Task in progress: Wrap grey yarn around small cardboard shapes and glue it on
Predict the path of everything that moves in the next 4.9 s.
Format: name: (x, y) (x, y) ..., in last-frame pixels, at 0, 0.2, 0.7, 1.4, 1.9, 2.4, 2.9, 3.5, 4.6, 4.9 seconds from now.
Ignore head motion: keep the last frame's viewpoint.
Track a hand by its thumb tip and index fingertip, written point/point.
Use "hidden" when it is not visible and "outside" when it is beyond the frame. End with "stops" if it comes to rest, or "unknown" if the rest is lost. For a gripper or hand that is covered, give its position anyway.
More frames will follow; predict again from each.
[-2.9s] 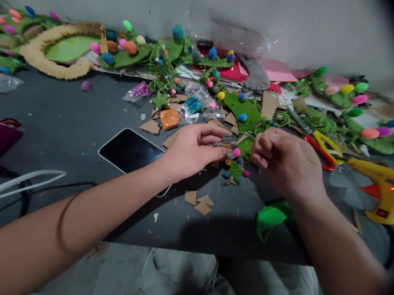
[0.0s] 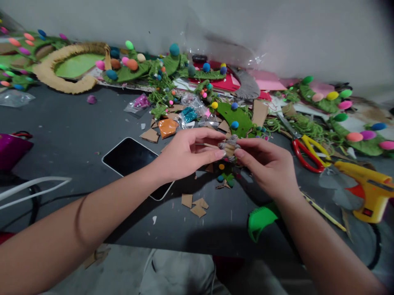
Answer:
small cardboard star wrapped in grey yarn: (230, 148) (232, 148) (231, 148) (229, 148) (228, 160) (228, 161) (227, 166) (232, 166) (250, 222) (235, 231)
left hand: (227, 154)/(229, 139) (227, 151)/(228, 142) (227, 154)/(225, 146) (225, 151)/(223, 138) (227, 157)/(228, 153) (228, 156)/(228, 151) (232, 158)/(231, 154) (237, 170)/(237, 162) (261, 240)/(248, 213) (236, 245)/(227, 220)
right hand: (235, 152)/(234, 144) (239, 150)/(238, 143) (238, 154)/(233, 141) (241, 160)/(240, 146) (241, 161)/(235, 155) (242, 164)/(234, 160) (239, 165)/(232, 166) (268, 178)/(258, 165) (261, 238)/(242, 214) (269, 242)/(252, 219)

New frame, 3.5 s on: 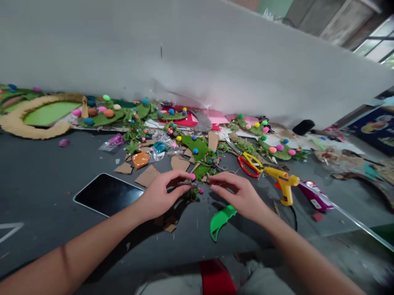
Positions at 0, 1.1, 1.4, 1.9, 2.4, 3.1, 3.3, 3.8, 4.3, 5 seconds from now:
small cardboard star wrapped in grey yarn: (190, 184) (197, 219) (190, 229) (196, 216) (223, 187) (193, 180) (191, 183) (191, 187) (192, 188) (191, 198)
left hand: (192, 186)/(194, 180) (201, 226)/(197, 214) (189, 237)/(186, 224) (197, 223)/(192, 212) (222, 191)/(221, 182) (192, 181)/(193, 174) (189, 185)/(192, 179) (191, 186)/(194, 179) (191, 186)/(196, 181) (192, 198)/(193, 196)
right hand: (211, 187)/(207, 180) (205, 228)/(195, 215) (213, 230)/(204, 219) (220, 230)/(215, 229) (236, 196)/(230, 188) (220, 193)/(213, 187) (206, 189)/(199, 182) (201, 190)/(192, 187) (198, 189)/(194, 190) (196, 195)/(195, 201)

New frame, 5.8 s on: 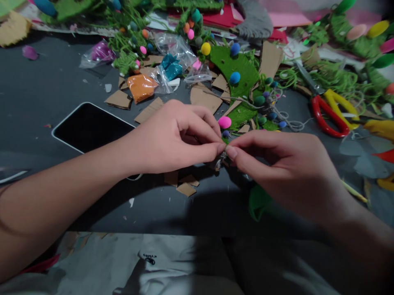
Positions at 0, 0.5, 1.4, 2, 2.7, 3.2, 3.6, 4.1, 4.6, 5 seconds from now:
small cardboard star wrapped in grey yarn: (221, 158) (222, 158) (219, 158) (216, 159) (210, 150) (201, 118) (204, 71) (215, 87) (214, 96) (216, 91)
left hand: (222, 151)/(225, 157) (220, 152)/(225, 156) (217, 153)/(222, 156) (215, 150)/(220, 152) (206, 160)/(223, 143) (195, 133)/(217, 99) (191, 83)/(201, 35) (199, 86)/(215, 75) (203, 91)/(216, 90) (199, 88)/(228, 84)
right hand: (231, 152)/(229, 162) (229, 152)/(226, 162) (228, 152)/(227, 163) (222, 154)/(221, 158) (219, 155)/(211, 146) (212, 140)/(207, 99) (209, 102)/(209, 74) (215, 111)/(217, 93) (214, 113)/(208, 96) (217, 109)/(208, 90)

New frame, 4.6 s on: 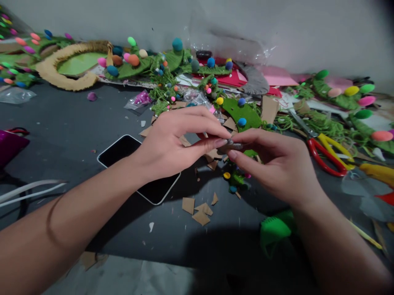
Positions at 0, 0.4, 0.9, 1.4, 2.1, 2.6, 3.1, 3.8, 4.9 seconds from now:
small cardboard star wrapped in grey yarn: (232, 145) (234, 143) (239, 140) (246, 130) (236, 142) (234, 140) (232, 145) (229, 147) (229, 147)
left hand: (226, 143)/(236, 145) (223, 142)/(245, 143) (220, 150)/(254, 139) (220, 152)/(264, 134) (221, 144)/(250, 140) (229, 141)/(240, 136) (222, 142)/(245, 143) (220, 144)/(237, 148) (212, 144)/(238, 146)
right hand: (231, 155)/(227, 143) (233, 152)/(228, 139) (237, 146)/(234, 137) (245, 143)/(242, 130) (231, 149)/(229, 136) (232, 149)/(230, 138) (237, 145)/(229, 139) (232, 149)/(228, 141) (232, 151)/(230, 154)

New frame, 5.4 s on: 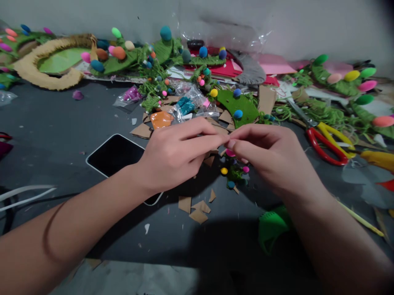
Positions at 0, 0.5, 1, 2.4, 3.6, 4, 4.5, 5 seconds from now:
left hand: (205, 142)/(234, 144) (210, 141)/(234, 142) (221, 148)/(235, 140) (220, 138)/(230, 131) (223, 139)/(227, 131) (224, 140)/(231, 134) stops
right hand: (229, 146)/(227, 149) (228, 147)/(227, 149) (228, 149)/(228, 151) (223, 147)/(223, 140) (223, 146)/(224, 138) (223, 147)/(223, 138) (226, 144)/(225, 135) (226, 142)/(225, 136)

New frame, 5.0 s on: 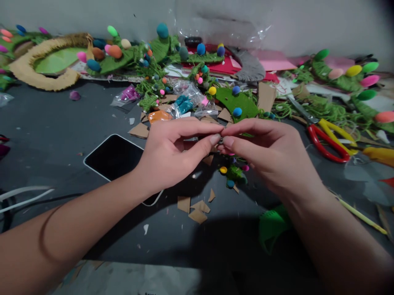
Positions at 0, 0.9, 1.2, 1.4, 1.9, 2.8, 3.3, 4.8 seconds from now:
small cardboard star wrapped in grey yarn: (219, 141) (220, 142) (220, 142) (220, 141) (215, 151) (215, 144) (216, 147) (205, 117)
left hand: (221, 140)/(230, 133) (220, 142)/(227, 131) (220, 142)/(228, 130) (222, 142)/(228, 130) (219, 156)/(229, 139) (221, 148)/(216, 150) (221, 146)/(218, 149) (212, 114)/(210, 120)
right hand: (224, 141)/(223, 134) (223, 144)/(223, 135) (221, 146)/(221, 136) (225, 145)/(222, 136) (222, 150)/(218, 147) (222, 149)/(218, 144) (228, 143)/(223, 144) (240, 125)/(237, 127)

